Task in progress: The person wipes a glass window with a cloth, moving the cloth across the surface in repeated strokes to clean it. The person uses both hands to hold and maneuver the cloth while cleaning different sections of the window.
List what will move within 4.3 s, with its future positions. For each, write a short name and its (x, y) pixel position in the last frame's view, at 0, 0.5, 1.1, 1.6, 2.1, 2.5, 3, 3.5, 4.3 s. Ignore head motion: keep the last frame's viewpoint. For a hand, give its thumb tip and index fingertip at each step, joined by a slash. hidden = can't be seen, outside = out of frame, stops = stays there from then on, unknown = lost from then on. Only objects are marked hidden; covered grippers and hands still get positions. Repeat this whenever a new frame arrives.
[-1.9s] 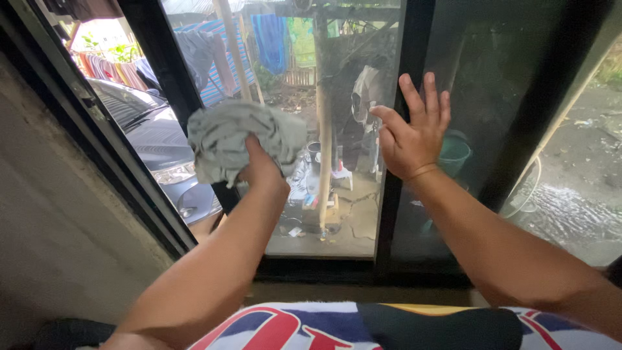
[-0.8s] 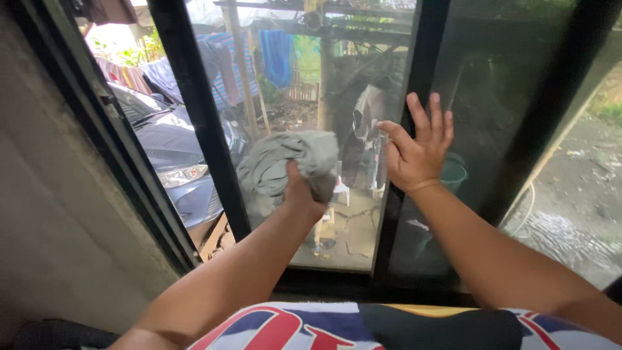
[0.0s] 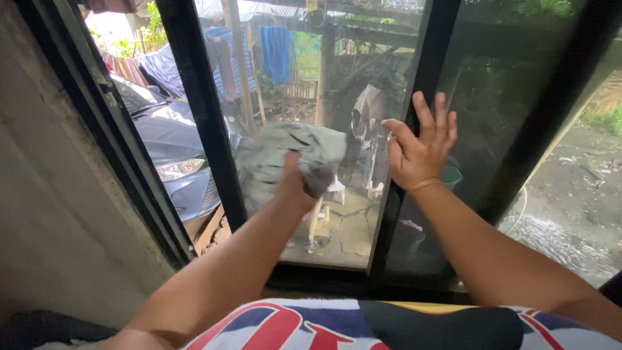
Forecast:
grey cloth: (290, 160) (228, 102) (266, 185) (315, 139) (322, 148) (302, 146) (262, 139) (234, 152) (256, 142)
black-framed sliding glass window panel: (316, 136) (316, 136) (316, 136) (316, 136) (316, 136) (316, 136) (329, 143) (340, 162) (273, 153)
left hand: (293, 148)/(314, 152) (235, 109)/(209, 129) (269, 179)/(277, 206) (340, 145)/(295, 160) (341, 150)/(294, 170) (315, 158)/(269, 163) (274, 155)/(235, 151) (232, 156)/(244, 151) (258, 147)/(277, 145)
right hand: (396, 137)/(386, 129) (397, 137)/(387, 130) (399, 136)/(388, 130) (401, 137)/(390, 131) (400, 138)/(390, 131) (400, 138)/(390, 131) (410, 146)/(399, 140) (355, 129)/(354, 127) (267, 128)/(290, 116)

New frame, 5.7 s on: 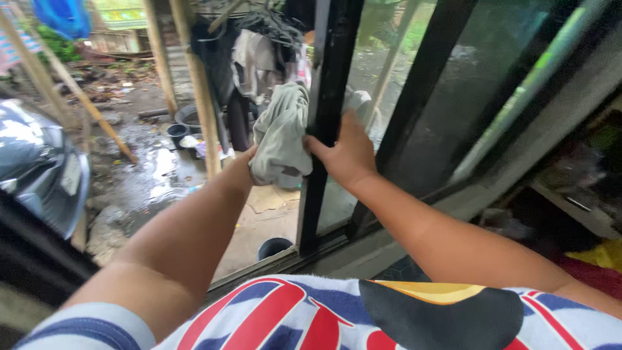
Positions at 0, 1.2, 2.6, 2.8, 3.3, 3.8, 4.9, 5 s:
grey cloth: (285, 134) (274, 107) (286, 72) (275, 127) (254, 62) (283, 111) (277, 95) (281, 65)
black-framed sliding glass window panel: (367, 112) (282, 93) stops
left hand: (302, 132)/(315, 142) (295, 84)/(318, 105) (292, 100)/(315, 106) (290, 117)/(311, 122) (240, 73)/(256, 62) (285, 132)/(271, 104) (282, 122)/(286, 130) (289, 115)/(291, 117)
right hand: (305, 139)/(331, 121) (265, 161)/(319, 123) (273, 157)/(311, 111) (275, 158)/(312, 111) (282, 152)/(314, 113) (294, 158)/(308, 134) (309, 159)/(331, 132) (305, 154)/(329, 119)

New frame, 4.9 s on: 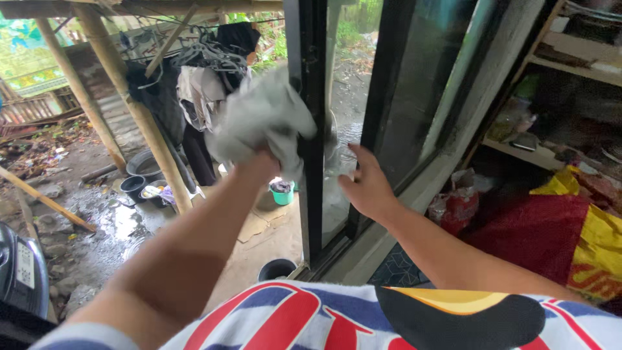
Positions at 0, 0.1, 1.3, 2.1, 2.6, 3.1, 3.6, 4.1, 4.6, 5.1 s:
grey cloth: (264, 122) (258, 90) (292, 175) (263, 213) (296, 182) (352, 151) (348, 92) (340, 170) (330, 173) (312, 86)
black-framed sliding glass window panel: (345, 117) (345, 117) (345, 117) (345, 117) (345, 117) (345, 117) (345, 117) (332, 123) (322, 125) (296, 144)
left hand: (278, 148)/(282, 153) (280, 138)/(280, 139) (279, 200)/(279, 198) (277, 236)/(277, 234) (300, 218)/(277, 195) (358, 181)/(363, 145) (299, 119)/(267, 96) (310, 138)/(302, 141) (295, 142)/(288, 141) (242, 166)/(244, 167)
right hand: (339, 177)/(350, 144) (338, 173)/(350, 132) (341, 180)/(345, 156) (335, 190)/(337, 166) (330, 174)/(341, 141) (367, 163)/(348, 163) (338, 114)/(358, 94) (339, 151)/(339, 158) (330, 162)/(325, 164) (300, 110)/(333, 108)

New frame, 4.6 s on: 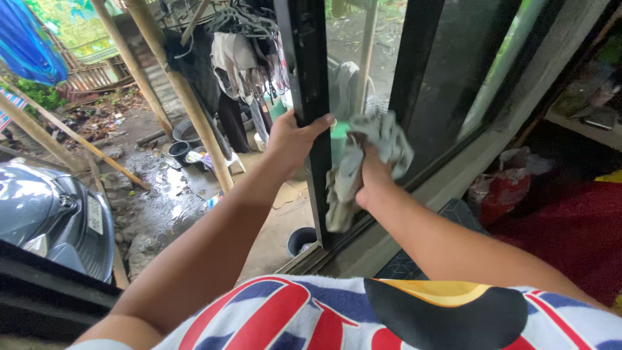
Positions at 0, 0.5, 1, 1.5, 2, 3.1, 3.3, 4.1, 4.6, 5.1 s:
grey cloth: (367, 154) (355, 60) (329, 109) (277, 192) (286, 122) (244, 11) (241, 42) (245, 126) (230, 50) (224, 68)
black-framed sliding glass window panel: (358, 102) (330, 121) (298, 119) (268, 120) (261, 109) (247, 109) (247, 119) (245, 115) (255, 121) (252, 126)
left hand: (331, 119)/(325, 118) (277, 139)/(280, 140) (238, 123)/(247, 138) (197, 130)/(214, 148) (201, 134)/(218, 151) (159, 107)/(187, 133) (154, 105)/(178, 128) (145, 104)/(176, 132) (165, 110)/(183, 136) (156, 108)/(180, 133)
right hand: (368, 142)/(363, 144) (340, 86)/(376, 85) (323, 103)/(347, 114) (280, 164)/(302, 176) (271, 117)/(289, 123) (224, 45)/(265, 4) (238, 116)/(244, 79) (230, 179)/(234, 129) (212, 121)/(192, 86) (221, 117)/(214, 81)

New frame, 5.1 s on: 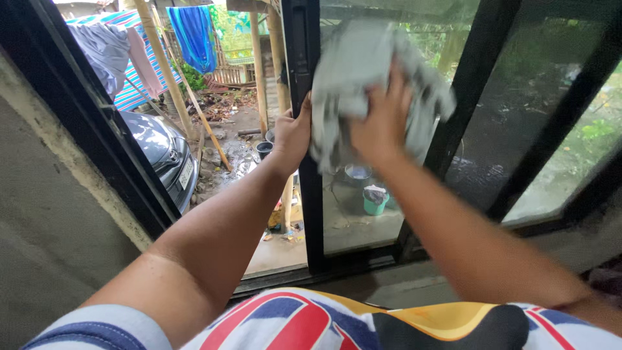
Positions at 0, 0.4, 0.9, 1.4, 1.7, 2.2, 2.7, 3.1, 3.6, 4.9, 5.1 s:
grey cloth: (374, 83) (370, 133) (385, 74) (373, 85) (373, 63) (375, 47) (365, 142) (383, 90) (400, 82) (369, 67) (371, 72)
black-framed sliding glass window panel: (381, 131) (378, 133) (376, 134) (379, 129) (376, 123) (380, 126) (378, 129) (383, 127) (383, 127) (372, 126) (375, 117)
left hand: (310, 99)/(316, 122) (310, 101)/(316, 120) (310, 101)/(315, 117) (307, 99)/(312, 120) (305, 110)/(310, 114) (309, 100)/(312, 119) (312, 96)/(314, 119) (346, 103)/(321, 71) (384, 136)/(393, 80) (354, 106)/(355, 56) (346, 112)/(356, 62)
right hand: (355, 118)/(363, 90) (348, 168)/(351, 143) (353, 106)/(351, 80) (356, 118)/(359, 97) (358, 104)/(357, 79) (353, 85)/(360, 56) (349, 165)/(347, 147) (360, 115)/(356, 91) (402, 115)/(422, 72) (361, 101)/(367, 41) (363, 106)/(369, 45)

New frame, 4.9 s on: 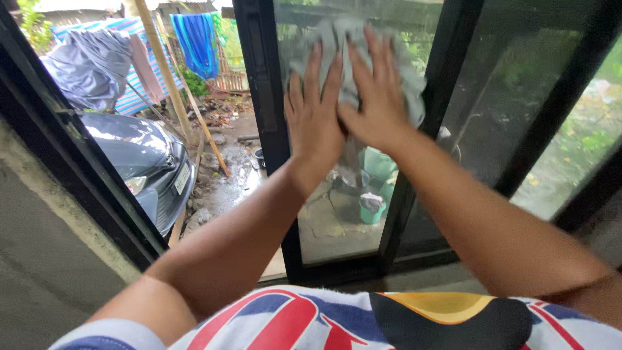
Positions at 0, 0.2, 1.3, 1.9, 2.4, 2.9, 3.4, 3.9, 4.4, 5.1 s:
grey cloth: (352, 73) (354, 78) (342, 90) (357, 119) (331, 97) (318, 57) (320, 120) (317, 135) (321, 93) (321, 97)
black-framed sliding glass window panel: (350, 134) (354, 125) (345, 119) (357, 119) (321, 128) (312, 113) (321, 116) stops
left hand: (338, 112)/(336, 62) (330, 117)/(338, 68) (318, 116)/(330, 65) (342, 144)/(338, 95) (319, 127)/(301, 74) (301, 95)/(280, 25) (308, 146)/(291, 91) (306, 150)/(300, 101) (302, 123)/(286, 66) (305, 129)/(288, 72)
right hand: (344, 107)/(349, 47) (346, 113)/(351, 51) (325, 122)/(330, 66) (346, 149)/(341, 103) (325, 126)/(307, 79) (301, 85)/(288, 29) (307, 143)/(297, 96) (308, 155)/(303, 110) (306, 119)/(295, 70) (309, 124)/(296, 79)

